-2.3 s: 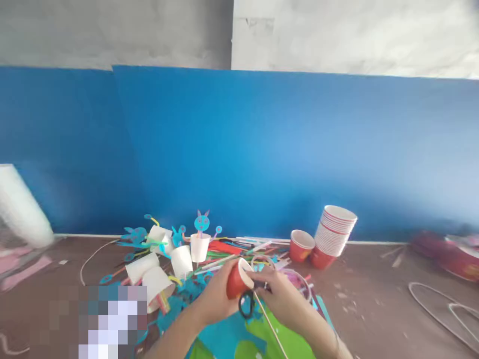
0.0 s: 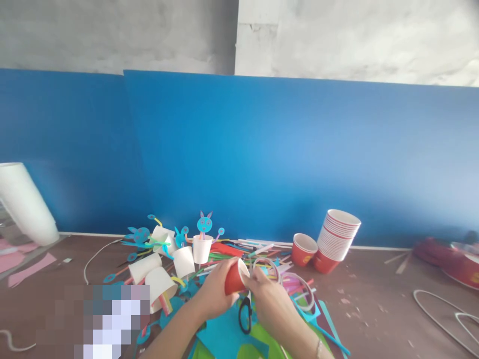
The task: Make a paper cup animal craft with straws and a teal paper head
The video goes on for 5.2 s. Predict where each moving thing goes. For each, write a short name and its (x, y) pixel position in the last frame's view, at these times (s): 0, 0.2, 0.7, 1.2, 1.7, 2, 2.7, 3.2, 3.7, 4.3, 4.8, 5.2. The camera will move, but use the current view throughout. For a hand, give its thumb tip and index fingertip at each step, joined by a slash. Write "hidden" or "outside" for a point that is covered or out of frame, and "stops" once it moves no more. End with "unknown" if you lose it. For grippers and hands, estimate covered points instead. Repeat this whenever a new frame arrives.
red paper cup: (237, 277) (235, 273) (236, 276) (238, 279) (235, 275) (236, 278) (233, 267) (238, 275) (238, 275) (242, 287) (220, 256) (225, 262)
black-handled scissors: (245, 303) (245, 288) (245, 298) (245, 304) (247, 289) (245, 298) (251, 291) (250, 294) (248, 293) (252, 301) (242, 330) (240, 337)
thin wooden stick: hidden (270, 323) (275, 334) (274, 331) (273, 328) (277, 336) (269, 321) (273, 326) (274, 329) (274, 330) (260, 304) (260, 296)
left hand: (233, 295)/(239, 259) (236, 291)/(238, 257) (233, 294)/(239, 258) (234, 296)/(242, 260) (234, 292)/(238, 258) (235, 294)/(240, 260) (239, 285)/(234, 255) (245, 292)/(241, 258) (245, 298)/(239, 258) (246, 302)/(252, 276) (230, 262)/(218, 245) (231, 266)/(225, 249)
right hand: (260, 298)/(238, 277) (253, 288)/(236, 273) (254, 294)/(237, 278) (260, 302)/(239, 282) (254, 290)/(236, 277) (257, 296)/(239, 286) (263, 297)/(242, 279) (262, 293)/(242, 274) (261, 293)/(241, 280) (262, 298)/(248, 298) (264, 325)/(240, 313) (275, 307)/(267, 305)

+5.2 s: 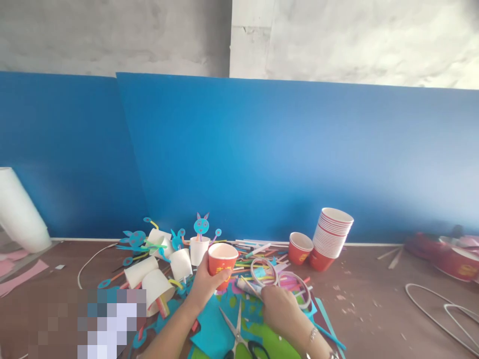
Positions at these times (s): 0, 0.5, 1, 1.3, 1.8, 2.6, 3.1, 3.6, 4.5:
red paper cup: (222, 263) (231, 269) (236, 274) (236, 276) (240, 284) (255, 295) (235, 273) (236, 272) (247, 286)
thin wooden stick: (258, 296) (273, 314) (269, 315) (266, 316) (258, 310) (254, 309) (267, 260) (289, 262) (267, 268)
left hand: (229, 267)/(222, 251) (238, 281)/(232, 256) (241, 288)/(233, 261) (240, 288)/(234, 263) (245, 294)/(241, 275) (262, 320)/(257, 272) (248, 285)/(240, 261) (243, 283)/(234, 257) (249, 298)/(244, 268)
right hand: (273, 307)/(265, 306) (249, 280)/(252, 310) (244, 283)/(251, 315) (242, 283)/(249, 314) (241, 276)/(243, 309) (256, 257)/(252, 274) (272, 246)/(272, 258) (302, 238)/(297, 256) (251, 270)/(262, 282)

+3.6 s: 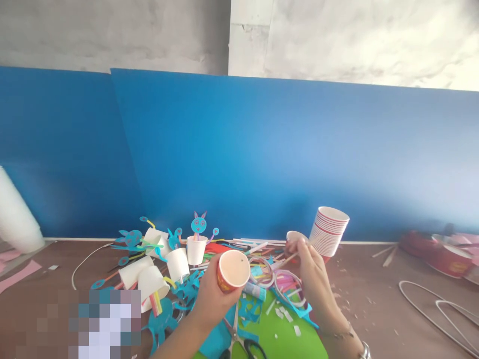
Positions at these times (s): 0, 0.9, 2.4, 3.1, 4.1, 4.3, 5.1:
red paper cup: (233, 271) (244, 286) (242, 284) (243, 285) (240, 277) (235, 272) (237, 280)
thin wooden stick: (285, 261) (264, 267) (264, 266) (263, 266) (259, 285) (258, 284) (247, 304)
left hand: (240, 283)/(231, 256) (246, 297)/(241, 267) (245, 295)/(239, 264) (245, 294)/(239, 266) (228, 284)/(236, 262) (226, 281)/(231, 257) unknown
right hand: (299, 237)/(293, 254) (248, 269)/(259, 281) (249, 270)/(250, 272) (248, 268)/(256, 277) (267, 289)/(257, 274) (279, 305)/(262, 286) (259, 253)/(258, 270)

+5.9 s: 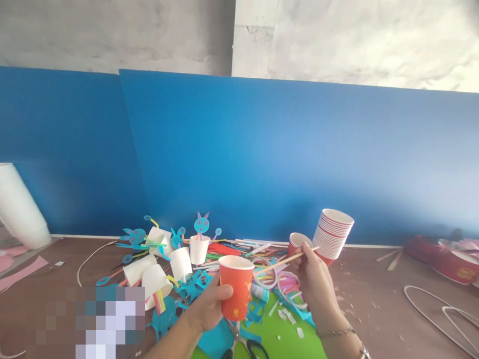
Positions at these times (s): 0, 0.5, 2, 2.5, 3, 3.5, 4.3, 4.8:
red paper cup: (236, 286) (225, 277) (232, 297) (234, 297) (235, 304) (245, 282) hidden hidden
thin wooden stick: (286, 260) hidden (266, 293) (267, 292) (266, 298) (264, 266) (305, 315) (295, 313)
left hand: (233, 291)/(247, 277) (218, 261)/(240, 271) (227, 273)/(244, 303) (228, 277)/(245, 304) (235, 296)/(251, 299) (255, 315)/(250, 266) unknown
right hand: (299, 241)/(298, 253) (294, 242)/(286, 251) (250, 301)/(250, 307) (251, 304)/(255, 315) (254, 307)/(261, 317) (268, 272)/(263, 274) (263, 282)/(252, 286) (258, 286)/(255, 285)

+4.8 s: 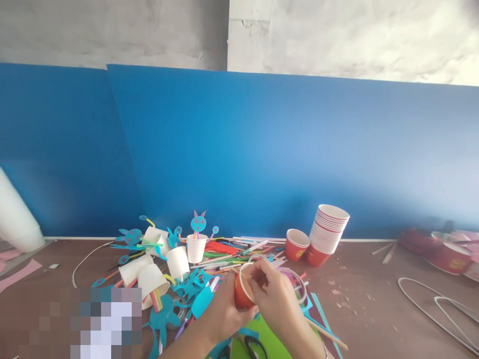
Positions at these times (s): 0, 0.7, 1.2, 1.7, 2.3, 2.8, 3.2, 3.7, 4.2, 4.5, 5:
red paper cup: hidden (246, 284) (269, 337) (260, 322) (251, 307) (252, 309) (239, 274) (221, 256) (231, 266) (231, 269) (222, 258)
thin wooden stick: (292, 309) (250, 282) (262, 301) (305, 278) (265, 273) (264, 278) (294, 280) (256, 276) (266, 262) (294, 261) (327, 283)
right hand: (255, 283)/(252, 282) (265, 285)/(276, 308) (255, 259)/(257, 275) (315, 235)/(314, 245) (253, 288)/(256, 283) (256, 283)/(260, 293) (278, 250)/(270, 259) (260, 281)/(250, 280) (266, 268)/(258, 249) (284, 257)/(269, 253) (275, 264)/(265, 268)

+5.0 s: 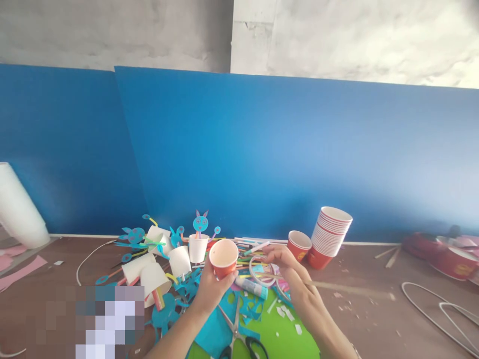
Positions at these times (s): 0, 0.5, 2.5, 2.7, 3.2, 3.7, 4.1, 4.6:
red paper cup: (224, 258) (216, 255) hidden hidden (211, 255) (215, 258) (203, 248) (222, 257)
black-handled scissors: (237, 334) (230, 324) (236, 288) (245, 282) (246, 281) (239, 282) (249, 289) (258, 292)
thin wooden stick: (329, 285) (240, 341) (232, 285) (246, 279) (246, 277) (233, 276) (249, 274) (265, 271)
left hand: (239, 271)/(225, 248) (215, 245)/(220, 248) unknown
right hand: (277, 265)/(267, 269) (251, 342)/(235, 322) (238, 292)/(226, 285) (234, 280)/(226, 293) (234, 275)/(232, 298) (235, 286)/(229, 290) (238, 276)/(242, 296) (262, 309)/(257, 293)

